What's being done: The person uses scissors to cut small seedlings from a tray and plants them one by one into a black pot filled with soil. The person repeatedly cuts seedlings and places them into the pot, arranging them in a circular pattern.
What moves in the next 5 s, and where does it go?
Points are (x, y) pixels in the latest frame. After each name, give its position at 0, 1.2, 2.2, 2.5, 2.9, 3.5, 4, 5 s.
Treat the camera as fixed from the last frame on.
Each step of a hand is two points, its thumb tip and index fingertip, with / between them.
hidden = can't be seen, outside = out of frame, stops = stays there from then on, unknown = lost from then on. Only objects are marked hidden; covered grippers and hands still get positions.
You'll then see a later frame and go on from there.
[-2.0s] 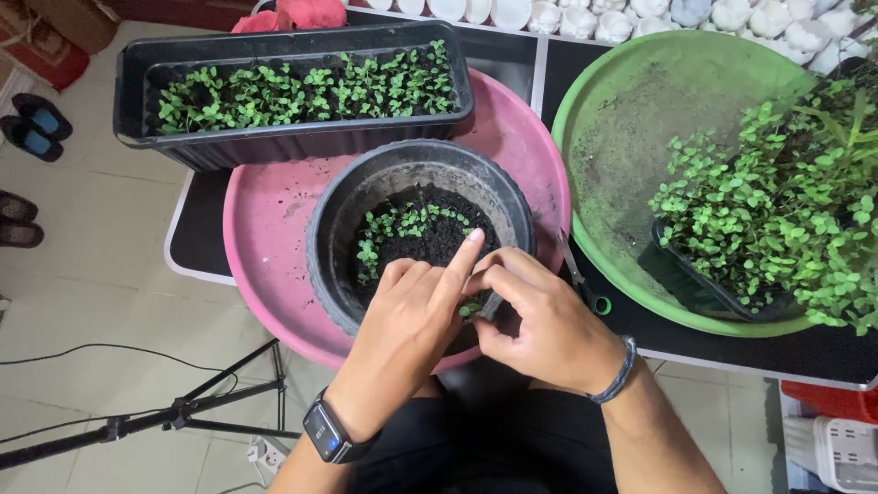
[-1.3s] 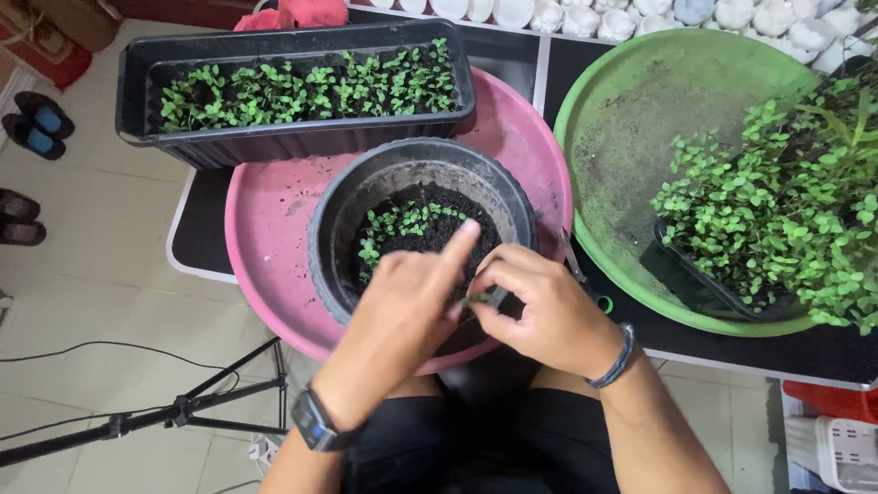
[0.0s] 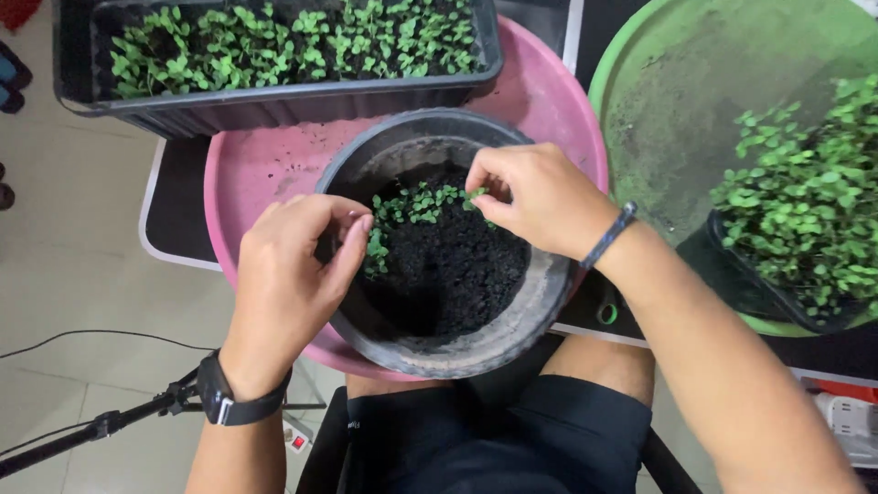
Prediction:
small green seedling cutting: (473, 198) (450, 211) hidden hidden (489, 214) stops
thin metal planting tool: hidden (377, 219) hidden hidden (510, 187) (491, 207) (490, 204) (503, 211)
left hand: (363, 219)/(365, 227) (354, 209)/(353, 224) (371, 205)/(370, 218) (429, 220)/(421, 231) (349, 181)/(332, 151) (344, 180)/(335, 158) stops
right hand: (476, 198)/(476, 197) (464, 202)/(464, 210) (415, 237)/(415, 211) (435, 232)/(436, 229) (503, 194)/(501, 189) (485, 213)/(483, 204) (485, 210)/(481, 202) (503, 214)/(503, 214)

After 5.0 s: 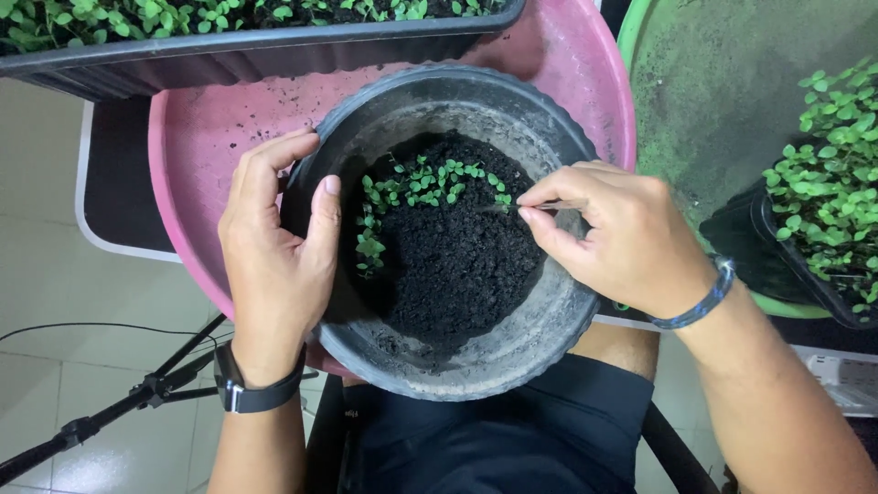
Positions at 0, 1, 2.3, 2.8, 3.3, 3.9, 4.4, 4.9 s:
thin metal planting tool: (528, 207) (497, 210) (501, 205) (517, 205) (542, 186) (506, 171) (482, 178) (482, 177)
left hand: (327, 176)/(314, 144) (329, 176)/(313, 145) (327, 175)/(315, 146) (328, 175)/(317, 147) (325, 171)/(317, 144) (313, 172)/(314, 153) (315, 173)/(313, 152) (308, 176)/(307, 153)
right hand: (528, 210)/(528, 210) (500, 211)/(508, 217) (499, 210)/(512, 220) (518, 207)/(522, 210) (525, 203)/(530, 186) (499, 182)/(500, 171) (475, 190)/(476, 188) (482, 193)/(476, 190)

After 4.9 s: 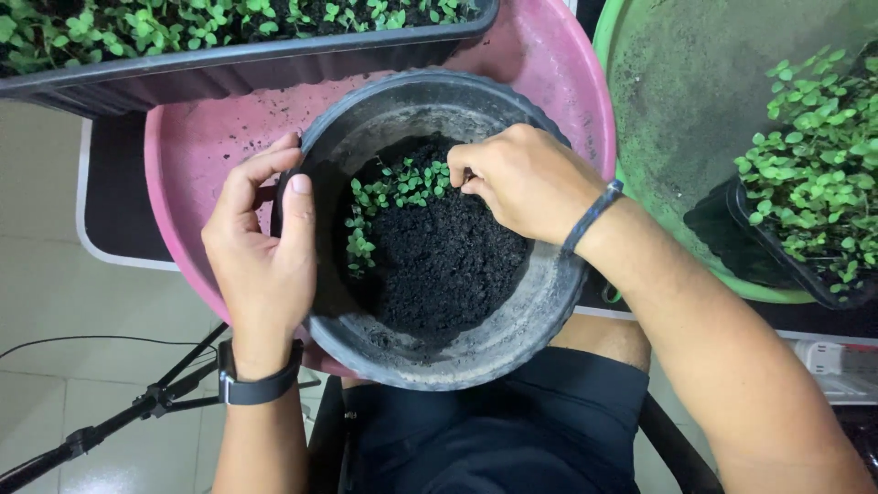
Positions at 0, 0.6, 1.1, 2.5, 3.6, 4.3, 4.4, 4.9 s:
left hand: (295, 178)/(294, 156) (304, 295)/(255, 225) (313, 300)/(265, 225) stops
right hand: (467, 191)/(461, 188) (471, 185)/(466, 191) (464, 191)/(459, 192) (464, 197)/(461, 199) (468, 191)/(472, 192) (466, 193)/(475, 200) (457, 207)/(483, 194) (470, 190)/(471, 193)

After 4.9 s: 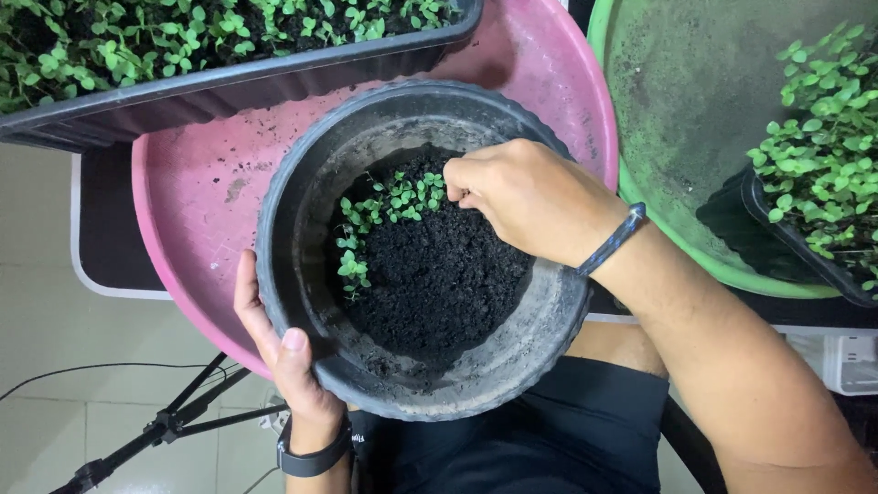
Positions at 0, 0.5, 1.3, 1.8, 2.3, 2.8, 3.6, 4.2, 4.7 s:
round black plant pot: (424, 250) (423, 250) (425, 252) (423, 257) (429, 267) stops
left hand: (301, 334)/(249, 252) (299, 333)/(249, 253) (298, 334)/(249, 255) (320, 375)/(268, 320) (356, 399)/(295, 360) (361, 399)/(304, 359) (354, 395)/(329, 364) (353, 397)/(328, 364) (359, 393)/(331, 364)
right hand: (463, 201)/(464, 205) (447, 220)/(475, 202) (455, 207)/(449, 194) (458, 176)/(479, 204) (430, 191)/(426, 190) (436, 187)/(422, 187) (427, 183)/(423, 186) (431, 184)/(426, 194) (424, 198)/(438, 198)

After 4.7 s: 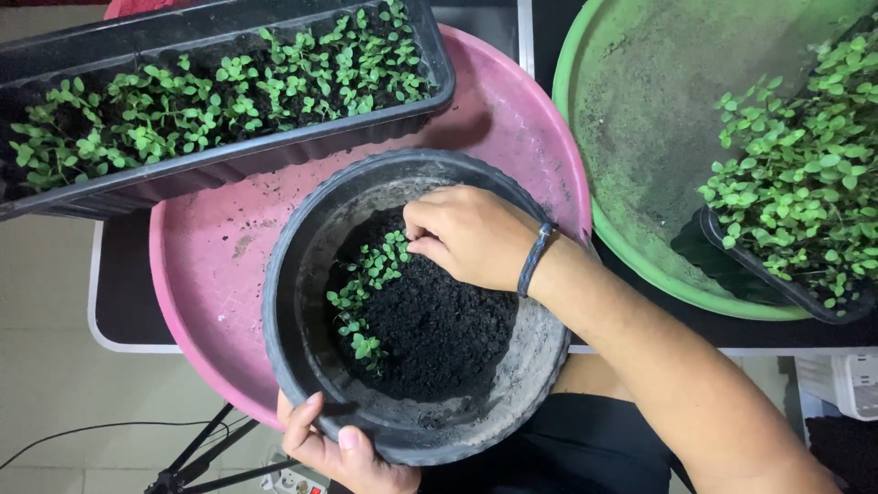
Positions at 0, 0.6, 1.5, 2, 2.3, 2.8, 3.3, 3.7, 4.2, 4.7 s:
round black plant pot: (417, 307) (416, 304) (410, 303) (409, 301) (409, 302) (410, 301) (404, 292) stops
thin metal planting tool: hidden (412, 229) (410, 221) (411, 223) (412, 225) (417, 227) (386, 218) (388, 225) (390, 234) (392, 242)
black and green scissors: (611, 329) (611, 329) (611, 329) (611, 329) (611, 329) (611, 329) (611, 329) (611, 329) (610, 293) (605, 288)
left hand: (355, 429)/(328, 403) (345, 425)/(260, 381) (301, 228)/(317, 179) (301, 227)/(318, 172) (302, 227)/(317, 171) (299, 229)/(318, 172) (370, 230)/(367, 205) (385, 230)/(381, 229) (384, 249)/(403, 225) (724, 323)/(717, 320)
right hand: (412, 244)/(424, 243) (410, 238)/(426, 238) (410, 230)/(412, 231) (413, 237)/(408, 240) (410, 234)/(414, 235) (412, 240)/(415, 237) (407, 229)/(413, 233) (564, 236)/(559, 231) (612, 321)/(612, 296) (605, 319)/(618, 291)

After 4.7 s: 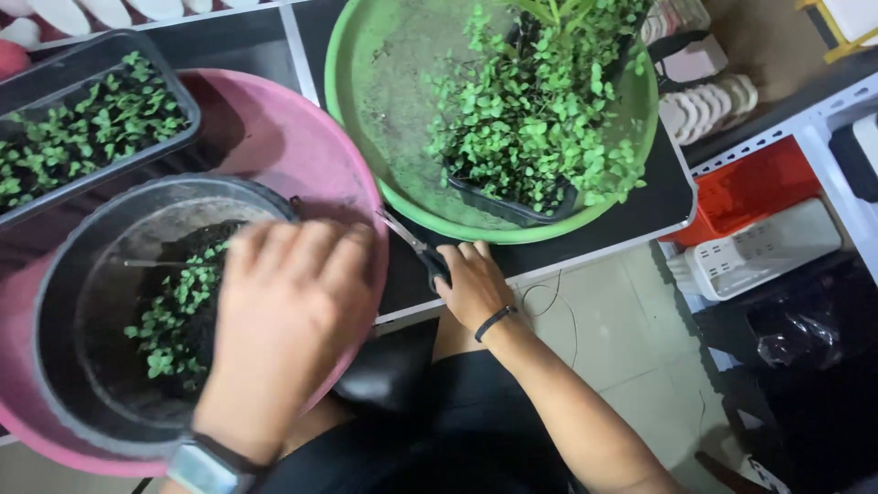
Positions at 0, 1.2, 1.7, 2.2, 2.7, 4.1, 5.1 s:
black and green scissors: (423, 252) (490, 280) (500, 266) (493, 279) (495, 275) (380, 273) hidden
small green seedling cutting: hidden (454, 188) (442, 198) (448, 201) (448, 201) (159, 383) (94, 349)
left hand: (371, 241)/(362, 240) (445, 190)/(444, 184) (448, 196)/(441, 199) (453, 201)/(446, 202) (452, 201)/(450, 201) (146, 417)/(146, 420) (117, 341)/(86, 313)
right hand: (437, 279)/(442, 252) (497, 312)/(487, 295) (519, 276)/(494, 288) (507, 293)/(481, 303) (515, 291)/(484, 299) (390, 288)/(383, 259) (330, 198)/(329, 198)

